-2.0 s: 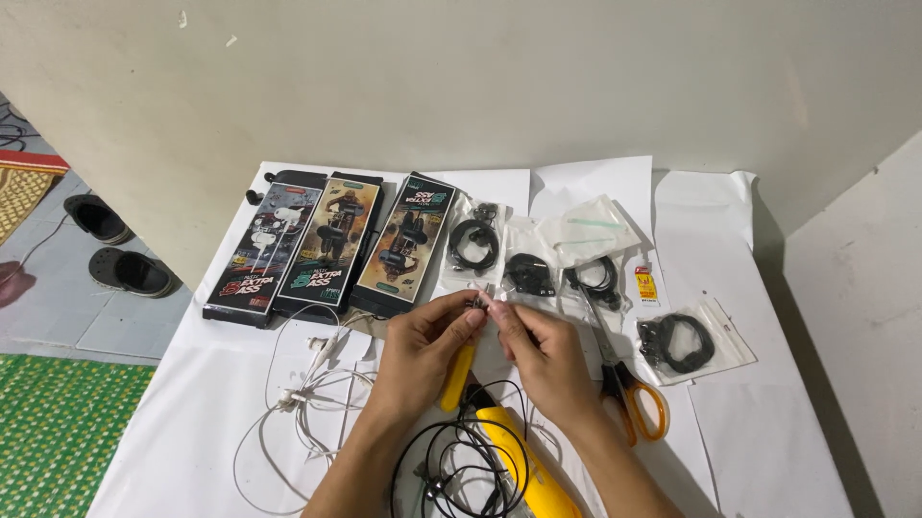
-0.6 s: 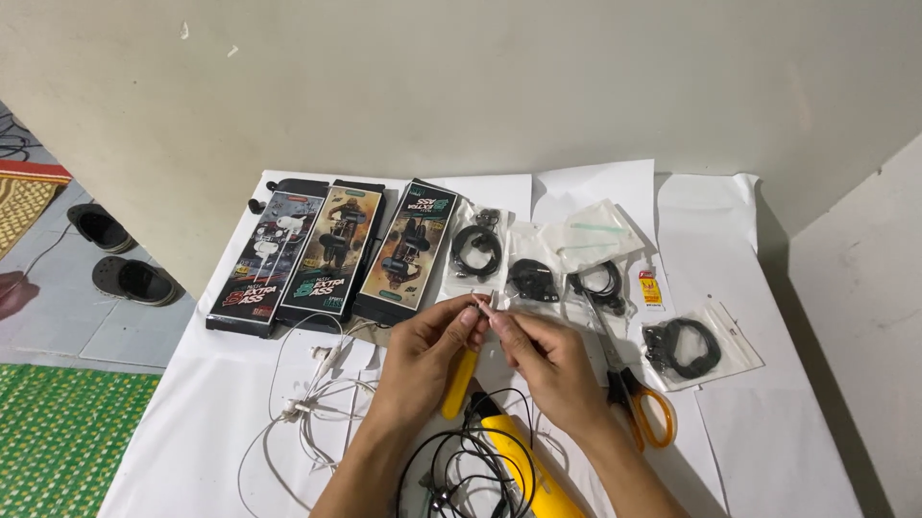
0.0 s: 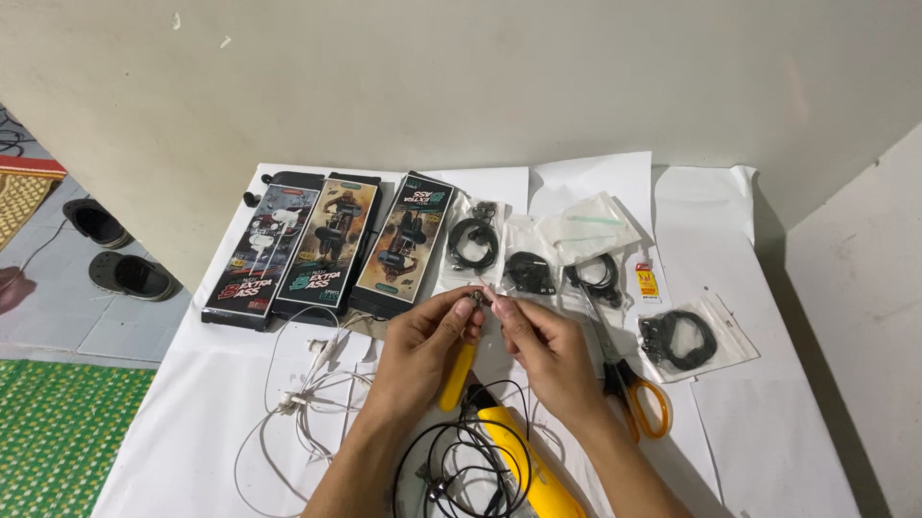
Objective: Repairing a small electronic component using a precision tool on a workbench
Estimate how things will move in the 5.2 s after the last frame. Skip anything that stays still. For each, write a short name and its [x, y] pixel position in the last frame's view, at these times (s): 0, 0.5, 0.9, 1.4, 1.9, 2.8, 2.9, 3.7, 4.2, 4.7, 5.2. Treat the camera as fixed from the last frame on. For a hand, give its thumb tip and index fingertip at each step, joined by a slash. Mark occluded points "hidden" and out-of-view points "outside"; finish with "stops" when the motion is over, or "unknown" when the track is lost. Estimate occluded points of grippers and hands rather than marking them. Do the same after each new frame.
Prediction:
left hand: [469, 305]/[482, 290] [472, 312]/[484, 294] [480, 312]/[485, 292] [474, 313]/[484, 296] [469, 308]/[481, 293] [468, 309]/[482, 291] [470, 311]/[485, 294] [475, 316]/[487, 300] [476, 314]/[485, 295] [476, 310]/[478, 294] [487, 318]/[480, 295]
right hand: [501, 300]/[492, 341] [496, 299]/[485, 336] [495, 297]/[496, 348] [495, 301]/[491, 344] [490, 310]/[469, 307] [490, 309]/[471, 297] [499, 307]/[477, 295] [502, 305]/[479, 308] [498, 303]/[478, 320] [493, 302]/[482, 331] [496, 303]/[484, 330]

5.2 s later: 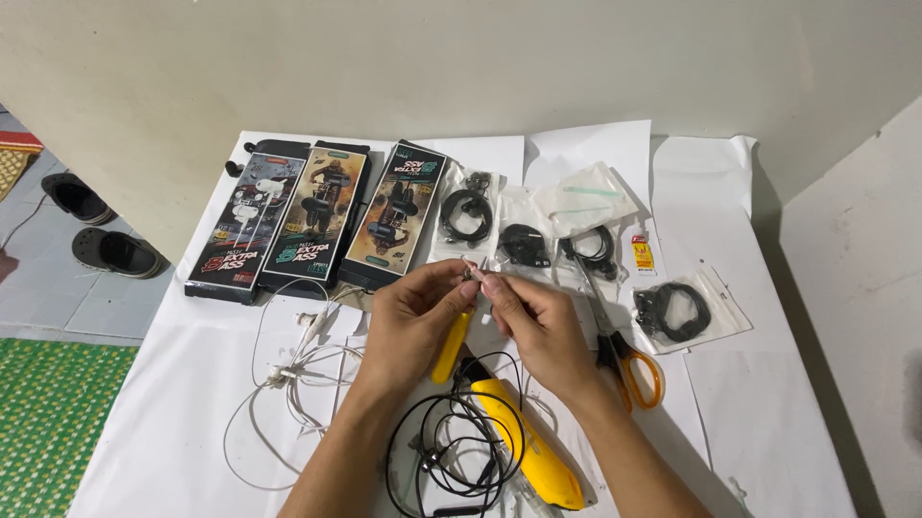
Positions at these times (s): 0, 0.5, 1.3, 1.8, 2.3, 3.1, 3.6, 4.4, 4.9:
small dark earbud component: [471, 275] [469, 277] [465, 274] [467, 269] [466, 273] [466, 269] [450, 260] [459, 264] [458, 268]
left hand: [478, 289]/[471, 266] [480, 294]/[471, 268] [466, 279]/[464, 262] [462, 279]/[463, 263] [466, 277]/[465, 265] [462, 283]/[458, 265] [451, 276]/[444, 247] [458, 280]/[453, 253] [462, 281]/[456, 257]
right hand: [487, 272]/[474, 301] [489, 277]/[473, 269] [476, 286]/[465, 246] [488, 279]/[474, 243] [480, 286]/[466, 254] [481, 283]/[469, 248] [477, 290]/[462, 260] [480, 289]/[467, 265] [475, 290]/[468, 265]

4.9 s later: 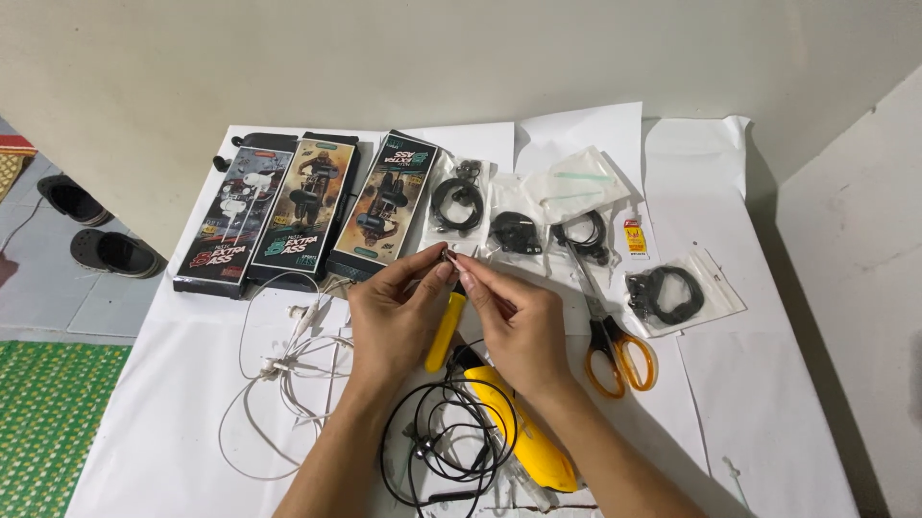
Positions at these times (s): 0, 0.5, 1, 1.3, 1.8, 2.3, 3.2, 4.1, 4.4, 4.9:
left hand: [451, 269]/[444, 245] [447, 268]/[441, 245] [442, 267]/[438, 241] [440, 263]/[433, 238] [445, 266]/[447, 244] [447, 267]/[442, 243] [433, 258]/[437, 238] [439, 263]/[436, 234] [446, 269]/[444, 241] [450, 267]/[447, 240]

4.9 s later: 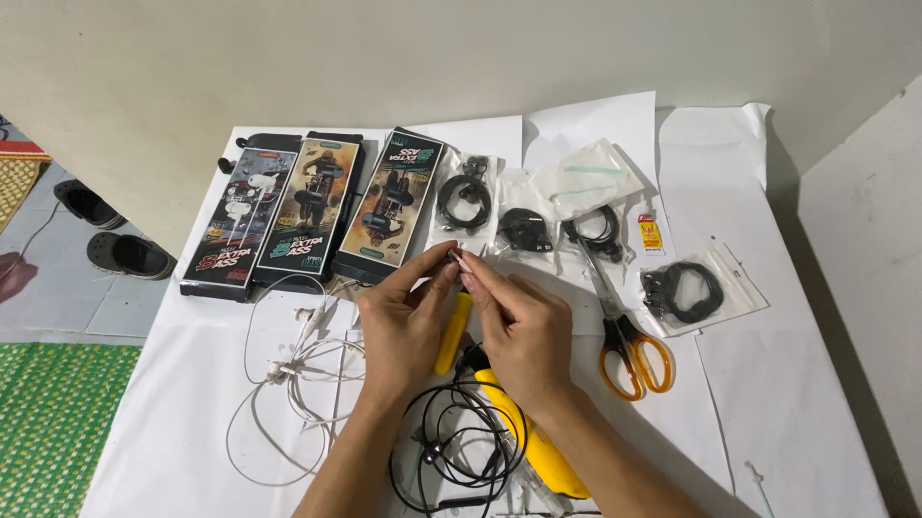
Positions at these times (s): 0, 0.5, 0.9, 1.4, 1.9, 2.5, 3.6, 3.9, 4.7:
left hand: [456, 268]/[453, 239] [455, 267]/[454, 238] [454, 267]/[457, 242] [448, 262]/[454, 238] [454, 264]/[450, 239] [449, 260]/[452, 239] [439, 258]/[448, 242] [444, 257]/[447, 235] [448, 254]/[451, 241]

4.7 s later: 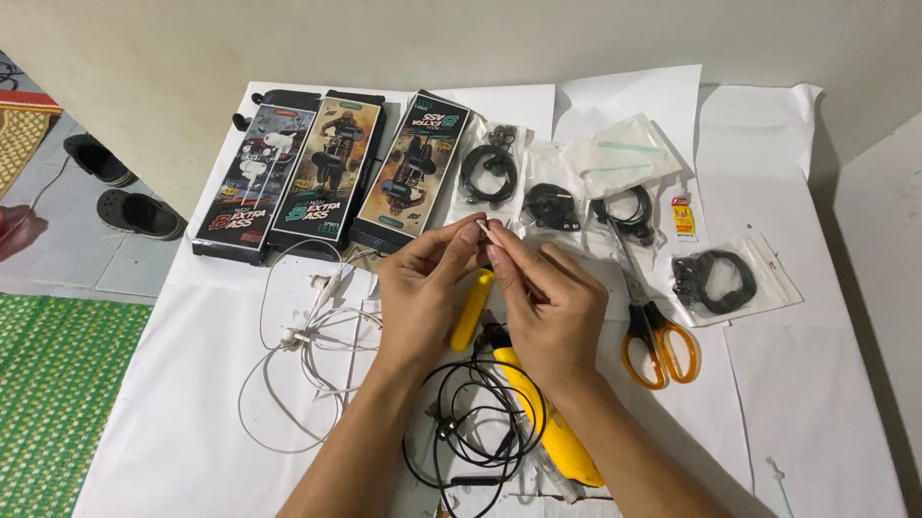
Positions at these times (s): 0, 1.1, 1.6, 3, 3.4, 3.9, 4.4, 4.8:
pink precision tweezers: [500, 246] [495, 244] [501, 244] [511, 262] stops
right hand: [494, 247]/[490, 222] [490, 245]/[483, 224] [495, 243]/[488, 225] [494, 250]/[490, 242] [483, 252]/[487, 249] [480, 252]/[486, 250] [481, 254]/[486, 249] [485, 250]/[492, 245]

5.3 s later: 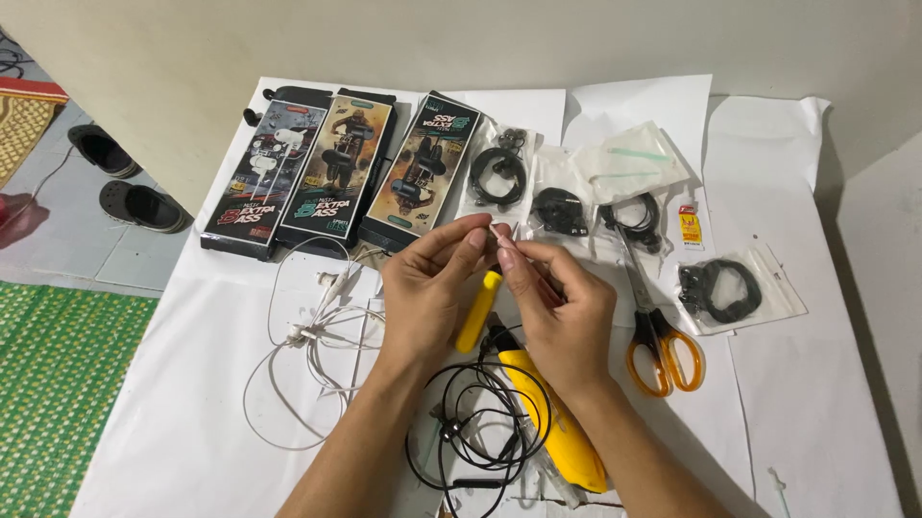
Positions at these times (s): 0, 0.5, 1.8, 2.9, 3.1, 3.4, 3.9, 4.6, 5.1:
small dark earbud component: [491, 229] [493, 242] [508, 247] [485, 235] [490, 242] [480, 243] [485, 247] [499, 233] [504, 238]
pink precision tweezers: [523, 260] [530, 271] [551, 268] [530, 252] [514, 252] [512, 260] [512, 262] [531, 252] [532, 248]
left hand: [482, 235]/[483, 215] [485, 232]/[492, 233] [480, 238]/[489, 238] [475, 229]/[484, 227] [484, 236]/[492, 227] [480, 237]/[487, 229] [479, 238]/[485, 231] [492, 246]/[495, 227] [503, 252]/[500, 229]
right hand: [504, 252]/[504, 248] [494, 257]/[499, 247] [501, 260]/[515, 249] [528, 260]/[510, 232] [510, 263]/[497, 222] [504, 262]/[490, 225] [504, 266]/[490, 228] [532, 253]/[518, 218] [531, 254]/[519, 217]

